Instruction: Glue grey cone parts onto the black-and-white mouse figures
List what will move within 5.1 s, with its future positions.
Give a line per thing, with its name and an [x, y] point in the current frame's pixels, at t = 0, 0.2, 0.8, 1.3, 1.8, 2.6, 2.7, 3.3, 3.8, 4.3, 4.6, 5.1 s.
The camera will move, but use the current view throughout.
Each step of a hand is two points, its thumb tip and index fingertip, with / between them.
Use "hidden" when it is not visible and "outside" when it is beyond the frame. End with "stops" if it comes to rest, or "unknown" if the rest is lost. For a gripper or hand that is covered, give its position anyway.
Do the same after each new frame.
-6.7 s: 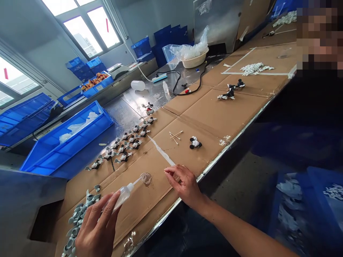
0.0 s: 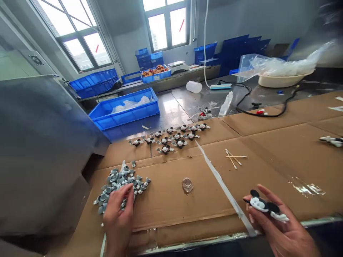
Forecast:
black-and-white mouse figure: [263, 205] [257, 200] [260, 199] [224, 193] [195, 174] [188, 178] [188, 177] [188, 178] [187, 178] [187, 178] [196, 172] [213, 188]
grey cone part with white glove: hidden [130, 166] [144, 183] [161, 203] [160, 203] [158, 207] [158, 206] [158, 207] [158, 207] [158, 208] [156, 205] [173, 217]
left hand: [133, 191]/[134, 185] [130, 165]/[130, 162] unknown
right hand: [253, 206]/[257, 187] [249, 202]/[253, 182] [251, 201]/[247, 185] [218, 196]/[220, 187] [194, 181]/[195, 176] [189, 182]/[192, 179] [190, 183]/[192, 179] [189, 183]/[191, 179] [189, 182]/[191, 179] [188, 182]/[190, 178] [193, 179]/[203, 177] [216, 195]/[218, 193]

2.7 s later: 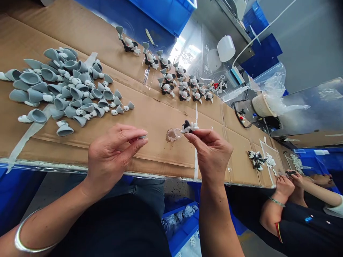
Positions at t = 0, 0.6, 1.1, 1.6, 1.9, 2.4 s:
black-and-white mouse figure: [188, 127] [187, 128] [186, 127] [187, 127] [211, 127] [222, 148]
grey cone part with white glove: [143, 136] [142, 137] [143, 137] [142, 138] [140, 134] [165, 155]
left hand: [145, 142]/[150, 133] [145, 142]/[150, 133] [145, 141]/[150, 134] [145, 141]/[151, 134] [142, 140]/[145, 135] [174, 158]/[163, 153]
right hand: [186, 132]/[191, 131] [185, 132]/[191, 130] [185, 132]/[190, 130] [185, 131]/[190, 129] [206, 131]/[211, 135] [230, 156]/[217, 154]

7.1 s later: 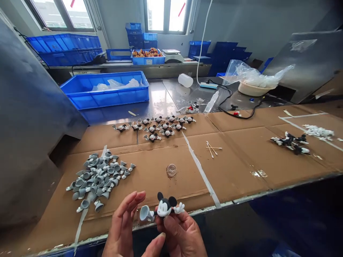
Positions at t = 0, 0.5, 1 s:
black-and-white mouse figure: [165, 207] [123, 250] outside
grey cone part with white glove: [146, 213] outside outside
right hand: [164, 220]/[164, 208] outside outside

